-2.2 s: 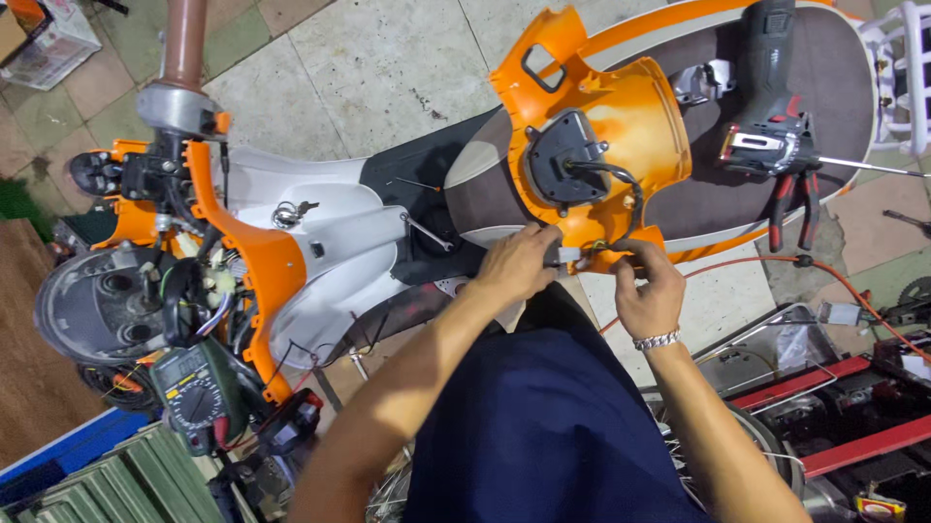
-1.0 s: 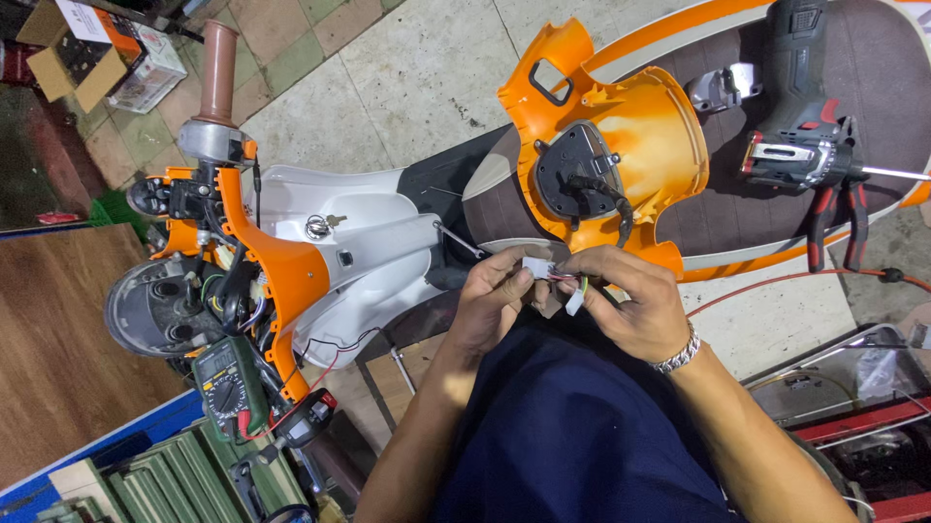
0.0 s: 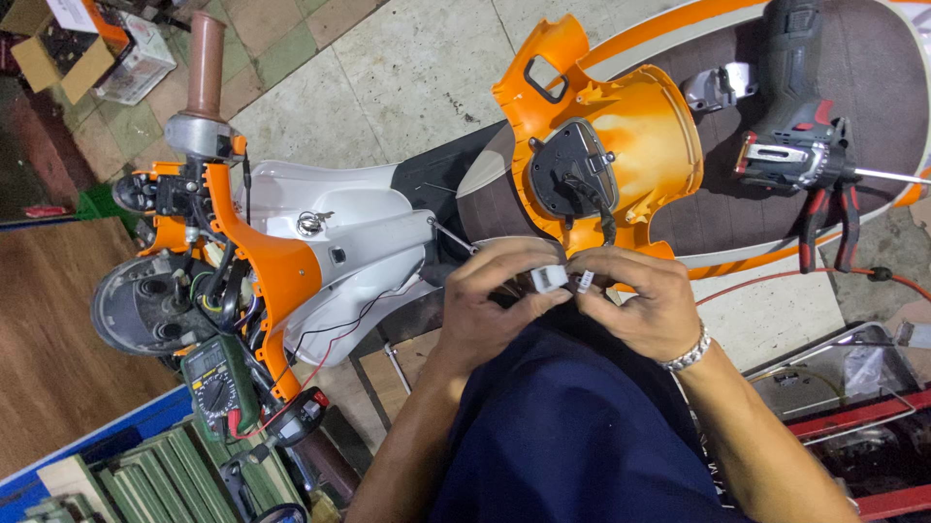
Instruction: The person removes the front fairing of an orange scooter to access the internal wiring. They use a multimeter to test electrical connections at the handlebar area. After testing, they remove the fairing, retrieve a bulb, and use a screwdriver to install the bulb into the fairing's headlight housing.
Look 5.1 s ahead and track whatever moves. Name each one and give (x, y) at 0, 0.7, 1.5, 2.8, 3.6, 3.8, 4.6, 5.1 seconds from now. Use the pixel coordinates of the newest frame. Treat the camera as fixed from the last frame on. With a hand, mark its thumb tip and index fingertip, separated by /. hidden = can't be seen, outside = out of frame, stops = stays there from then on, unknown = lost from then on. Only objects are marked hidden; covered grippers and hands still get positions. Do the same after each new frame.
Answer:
orange scooter fairing with instrument panel: (599, 157) (599, 157) (598, 163) (572, 275) outside outside outside outside
left hand: (563, 298)/(554, 261) (572, 303)/(555, 267) (507, 203)/(514, 208) (494, 274)/(495, 267) outside outside outside outside
right hand: (580, 290)/(579, 266) (581, 292)/(578, 268) (598, 210)/(612, 185) (605, 359)/(604, 333) outside outside outside outside

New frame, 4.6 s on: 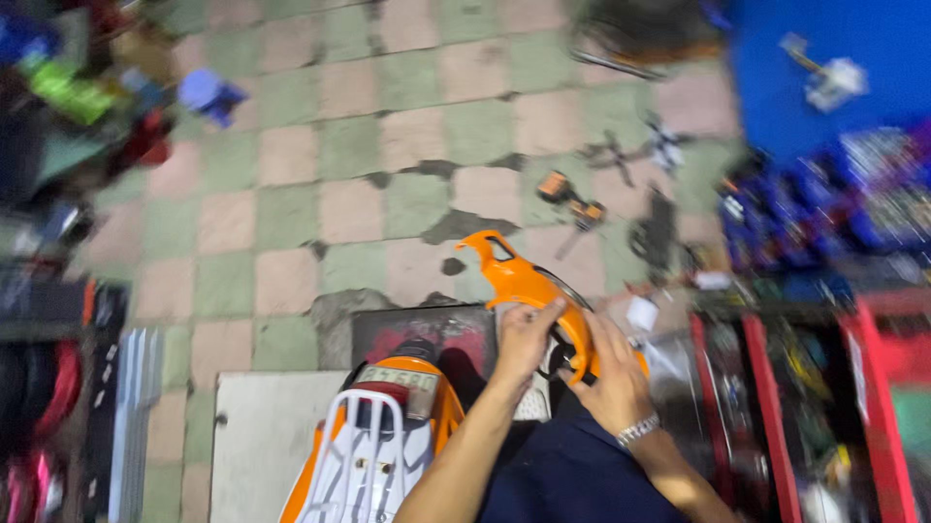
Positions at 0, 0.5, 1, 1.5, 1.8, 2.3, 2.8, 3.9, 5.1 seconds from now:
orange scooter fairing with instrument panel: (534, 293) (339, 221) (136, 318) outside outside outside outside outside outside
left hand: (557, 302)/(566, 312) (347, 218)/(363, 223) (150, 296)/(167, 294) outside outside outside outside outside outside
right hand: (563, 375)/(591, 311) (429, 231)/(416, 202) (172, 266)/(168, 260) outside outside outside outside outside outside

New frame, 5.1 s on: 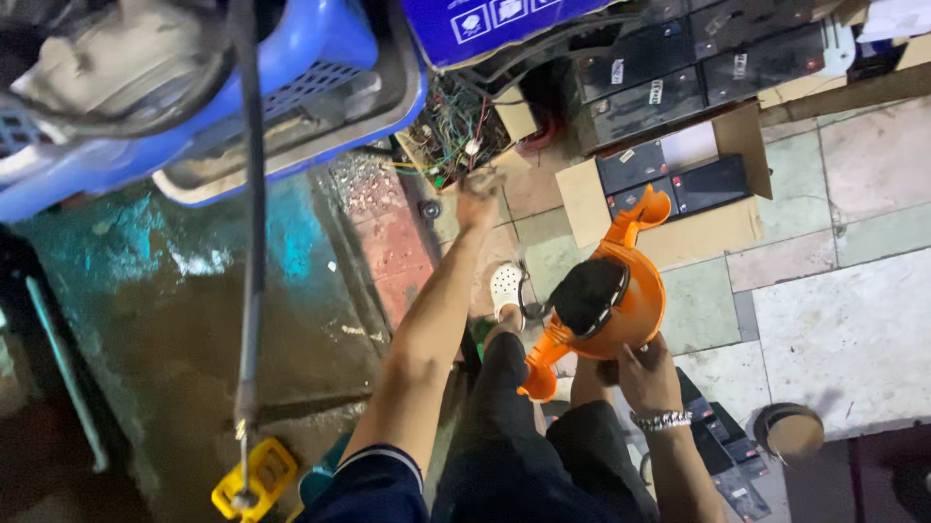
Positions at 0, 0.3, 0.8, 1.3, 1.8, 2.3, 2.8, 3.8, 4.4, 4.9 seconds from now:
orange scooter fairing with instrument panel: (604, 301) (614, 323) (609, 331) (670, 355) (647, 348) (614, 353) (619, 349) outside outside outside
left hand: (497, 183)/(476, 169) (495, 142)/(494, 144) (527, 288)/(528, 285) (563, 301)/(560, 295) (445, 140)/(435, 131) (440, 190)/(437, 167) (423, 141)/(414, 142) outside outside outside
right hand: (620, 343)/(623, 330) (627, 368)/(634, 354) (626, 380)/(631, 361) (685, 401)/(681, 392) (664, 394)/(661, 388) (625, 403)/(637, 388) (629, 396)/(634, 381) outside outside outside

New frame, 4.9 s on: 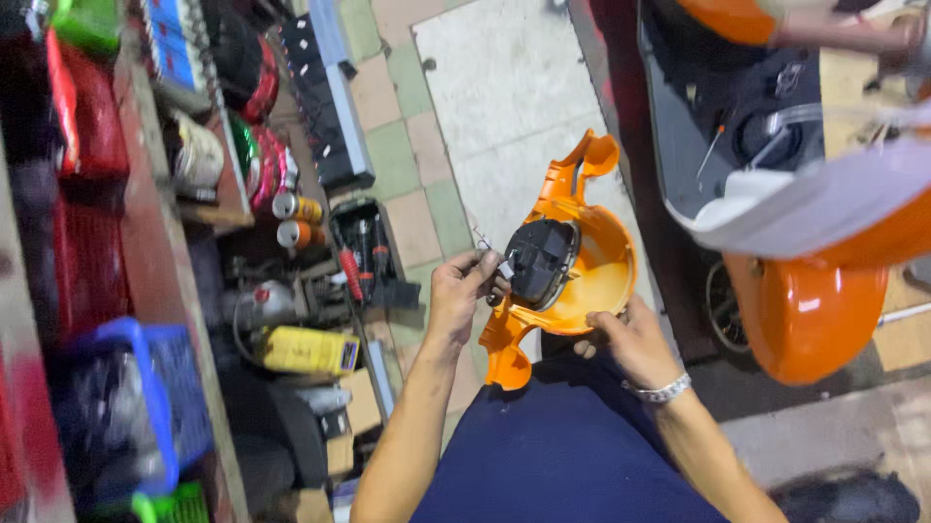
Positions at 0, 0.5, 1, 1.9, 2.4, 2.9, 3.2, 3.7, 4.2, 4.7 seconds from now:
orange scooter fairing with instrument panel: (560, 264) outside outside outside outside outside outside outside outside outside
small white connector with red and black wires: (500, 266) outside outside outside outside hidden hidden hidden hidden hidden
left hand: (491, 259)/(501, 265) outside outside outside outside outside outside outside outside outside
right hand: (595, 315)/(594, 298) outside outside outside outside outside outside outside outside outside

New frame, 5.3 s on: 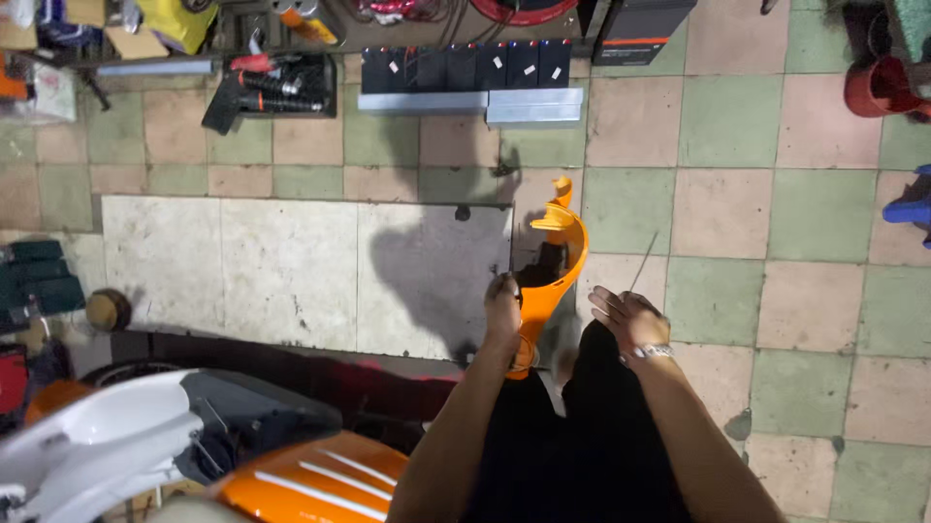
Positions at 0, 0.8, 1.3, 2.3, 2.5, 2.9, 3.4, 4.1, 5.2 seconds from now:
orange scooter fairing with instrument panel: (545, 276) (547, 145) (420, 155) (400, 134) stops
thin metal rod with hooked end: (642, 266) (521, 179) (479, 148) (413, 140) (404, 135) (391, 124) (393, 134) (397, 136) (406, 133)
left hand: (511, 272)/(522, 277) (464, 152)/(468, 151) (373, 131)/(375, 134) (360, 120)/(365, 120) (364, 122)/(367, 120) (370, 125)/(373, 119) (368, 128)/(374, 126) (370, 129)/(375, 128) (375, 134)/(376, 127)
right hand: (628, 296)/(617, 297) (580, 158)/(568, 154) (477, 157)/(472, 156) (415, 142)/(413, 147) (412, 134)/(411, 138) (393, 123)/(402, 116) (380, 132)/(382, 129) (383, 134)/(386, 130) (393, 134)/(393, 135)

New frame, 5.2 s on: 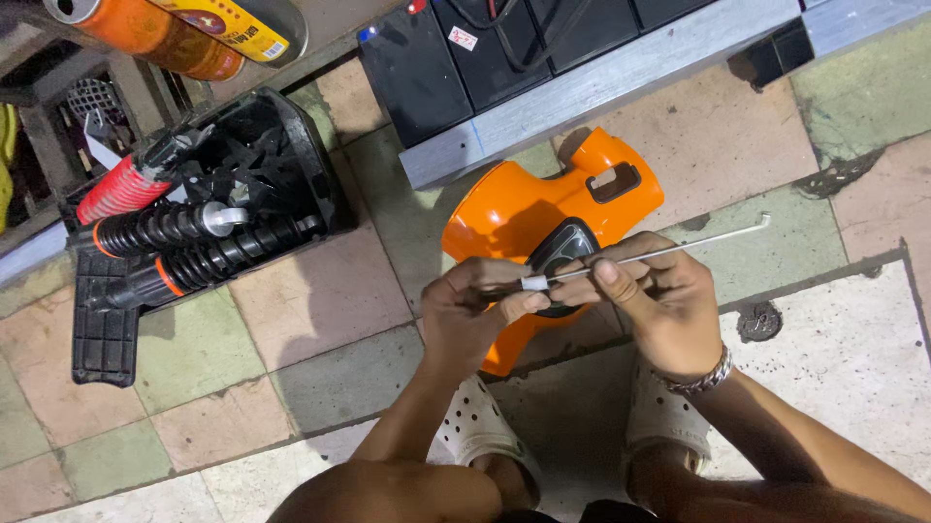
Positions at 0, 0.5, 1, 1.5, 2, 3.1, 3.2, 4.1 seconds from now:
small white connector with red and black wires: (534, 283) (523, 283) (544, 286) (576, 268) (557, 297) (535, 309) (534, 309) (546, 317)
thin metal rod with hooked end: (659, 251) (599, 281) (589, 283) (622, 237) (576, 274) (738, 256) (713, 289) (693, 310)
left hand: (533, 295)/(525, 270) (524, 299)/(518, 271) (531, 293)/(526, 281) (526, 321)/(526, 287) (545, 307)/(542, 289) (537, 325)/(546, 303) (536, 324)/(544, 302) (545, 329)/(550, 306)
right hand: (606, 273)/(601, 272) (593, 279)/(580, 277) (558, 298)/(551, 302) (589, 270)/(584, 263) (570, 298)/(567, 293) (670, 278)/(645, 294) (662, 298)/(638, 308) (613, 313)/(609, 319)

